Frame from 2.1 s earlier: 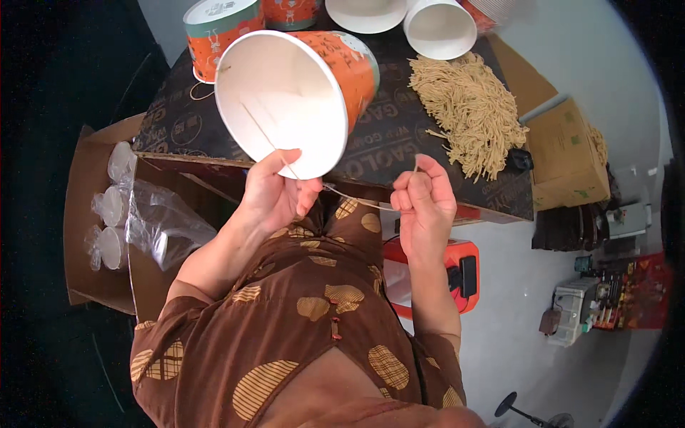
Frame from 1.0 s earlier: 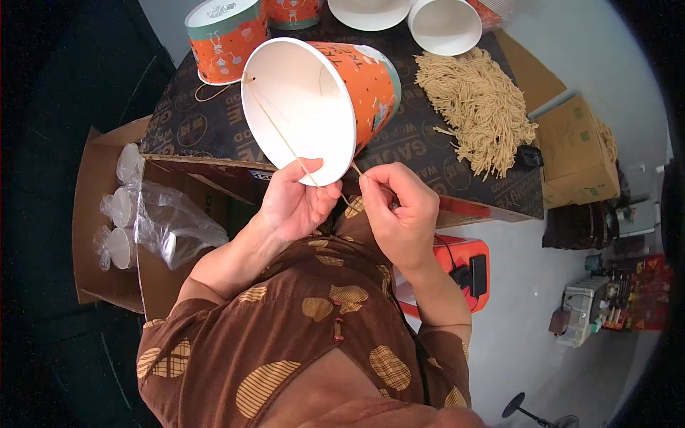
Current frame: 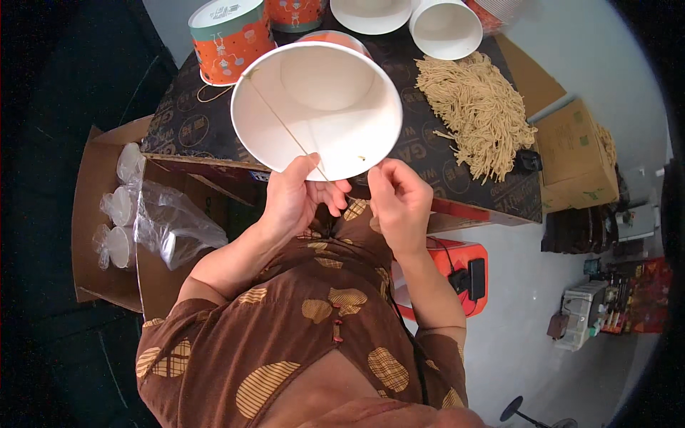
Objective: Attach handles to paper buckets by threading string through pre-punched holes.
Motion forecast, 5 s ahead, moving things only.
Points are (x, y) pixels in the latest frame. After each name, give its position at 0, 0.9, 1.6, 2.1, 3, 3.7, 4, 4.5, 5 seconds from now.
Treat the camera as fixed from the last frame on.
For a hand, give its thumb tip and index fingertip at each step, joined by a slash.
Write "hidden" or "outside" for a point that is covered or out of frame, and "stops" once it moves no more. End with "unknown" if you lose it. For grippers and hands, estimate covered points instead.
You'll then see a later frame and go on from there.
orange printed paper bucket: (318, 105) (354, 94) (362, 91) (358, 92) (392, 92) (376, 78) (372, 79) stops
tan handle string: (323, 175) (314, 147) (382, 179) (322, 135) (374, 160) (389, 154) stops
left hand: (314, 153)/(339, 161) (372, 158)/(380, 148) (368, 147)/(370, 140) (384, 151)/(388, 139) (360, 134)/(372, 107) (373, 140)/(371, 135) (384, 138)/(383, 136) (386, 132)/(388, 132) (388, 140)/(384, 137)
right hand: (371, 171)/(371, 179) (389, 144)/(390, 164) (392, 159)/(396, 165) (391, 158)/(393, 145) (390, 148)/(389, 150) (395, 135)/(390, 136) stops

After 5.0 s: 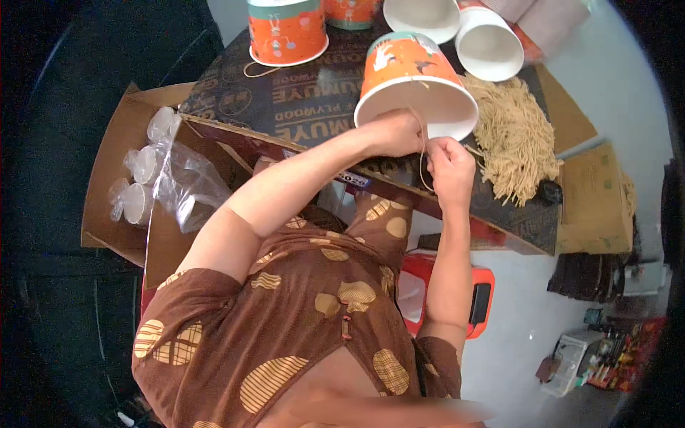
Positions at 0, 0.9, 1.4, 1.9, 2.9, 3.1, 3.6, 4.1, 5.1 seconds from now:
tan handle string: (422, 158) (421, 150) (420, 157) (412, 157) (412, 152) (415, 159) (410, 162) stops
left hand: (421, 146)/(417, 143) (417, 145)/(411, 144) (415, 144)/(411, 147) (421, 141)/(414, 141) (429, 140)/(433, 122) (418, 143)/(416, 139) (412, 142)/(409, 144) (418, 140)/(409, 143) (426, 143)/(418, 146)
right hand: (432, 144)/(426, 147) (433, 159)/(436, 154) (432, 163)/(434, 163) (434, 150)/(430, 122) (429, 125)/(420, 97) (446, 136)/(442, 116) (431, 165)/(439, 164) (421, 165)/(428, 163) (429, 170)/(432, 155)

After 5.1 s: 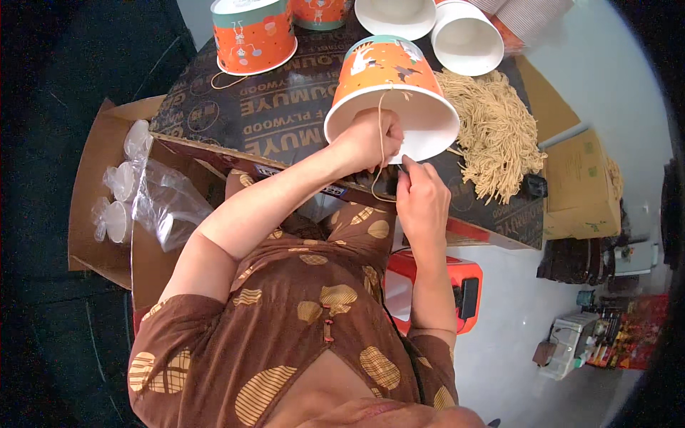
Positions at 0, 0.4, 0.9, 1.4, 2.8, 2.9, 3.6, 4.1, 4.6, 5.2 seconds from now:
tan handle string: (381, 166) (378, 167) (378, 173) (378, 173) (367, 171) (367, 171) (371, 171) (361, 171) (367, 177) (361, 176)
left hand: (401, 146)/(393, 150) (400, 147)/(396, 149) (398, 152)/(395, 153) (398, 157)/(395, 159) (397, 165)/(393, 164) (397, 165)/(393, 164) (394, 164)/(390, 166) (391, 169)/(385, 168) (389, 164)/(389, 160) (375, 171)/(375, 159)
right hand: (405, 174)/(408, 157) (405, 173)/(405, 157) (407, 182)/(412, 180) (412, 163)/(416, 166) (400, 173)/(402, 161) (400, 171)/(402, 163) (398, 174)/(396, 173) (402, 171)/(404, 166) (401, 167)/(404, 157) (398, 170)/(399, 148)

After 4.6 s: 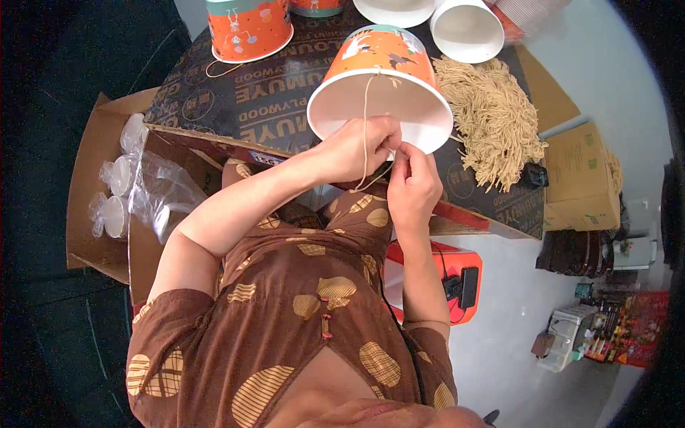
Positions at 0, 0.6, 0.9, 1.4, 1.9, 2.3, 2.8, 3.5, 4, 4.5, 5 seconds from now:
tan handle string: (365, 164) (359, 162) (356, 163) (348, 157) (357, 154) (358, 153) (373, 148) (376, 152) (373, 151) (381, 147) (380, 149)
left hand: (388, 151)/(388, 147) (374, 157)/(374, 145) (374, 156)/(375, 146) (374, 146)/(372, 143) (373, 143)/(369, 143) (371, 141)/(368, 142) (373, 137)/(368, 137) (391, 151)/(381, 154) (402, 149)/(394, 159) (397, 140)/(390, 151) (393, 143)/(383, 154)
right hand: (400, 154)/(403, 143) (398, 157)/(398, 134) (395, 157)/(392, 138) (391, 159)/(395, 158) (390, 167)/(391, 164) (388, 169)/(389, 163) (388, 184)/(392, 180) (392, 181)/(396, 175) stops

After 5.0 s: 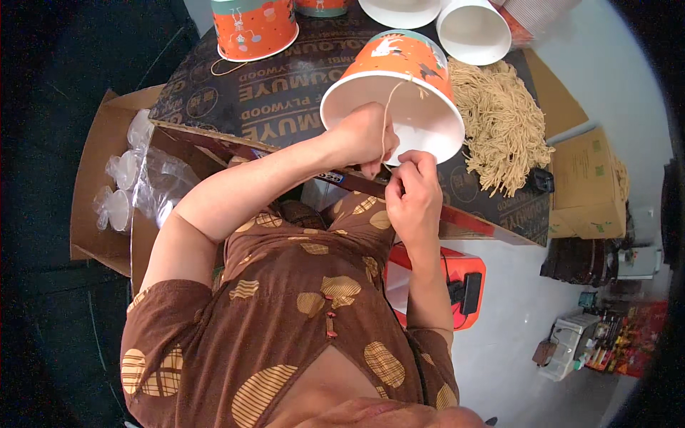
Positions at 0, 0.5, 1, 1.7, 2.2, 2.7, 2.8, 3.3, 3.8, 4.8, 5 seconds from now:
tan handle string: (383, 150) (383, 150) (411, 162) (394, 155) (390, 159) (395, 152) (395, 151) (390, 153) (372, 165) (395, 164) (392, 167)
left hand: (396, 145)/(385, 155) (392, 142)/(382, 152) (396, 148)/(384, 157) (393, 149)/(381, 156) (389, 147)/(381, 152) (381, 156)/(378, 165) (379, 158)/(374, 167) (381, 159)/(381, 165) (375, 157)/(373, 163) (394, 160)/(390, 165) (392, 160)/(388, 165)
right hand: (394, 181)/(398, 174) (372, 169)/(384, 163) (413, 176)/(410, 182) (387, 176)/(397, 172) (390, 178)/(394, 182) (391, 168)/(395, 173) (392, 166)/(395, 171) (392, 173)/(398, 172) (397, 172)/(404, 158) (396, 177)/(403, 169) (396, 174)/(405, 168)

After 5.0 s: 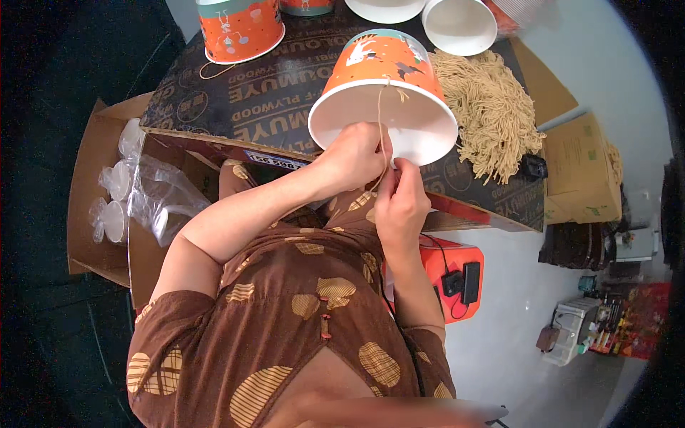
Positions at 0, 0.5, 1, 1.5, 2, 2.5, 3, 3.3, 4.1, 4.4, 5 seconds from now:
tan handle string: (385, 160) (377, 161) (379, 159) (374, 159) (376, 157) (375, 158) (373, 155) (369, 160) (373, 157) stops
left hand: (385, 154)/(381, 159) (377, 142)/(383, 147) (374, 156)/(370, 156) (372, 158)/(368, 160) (373, 156)/(369, 159) (370, 158)/(369, 157) (372, 161)/(373, 157) (367, 166)/(367, 161) (369, 163)/(368, 161) (370, 160)/(370, 158) (367, 161)/(366, 162)

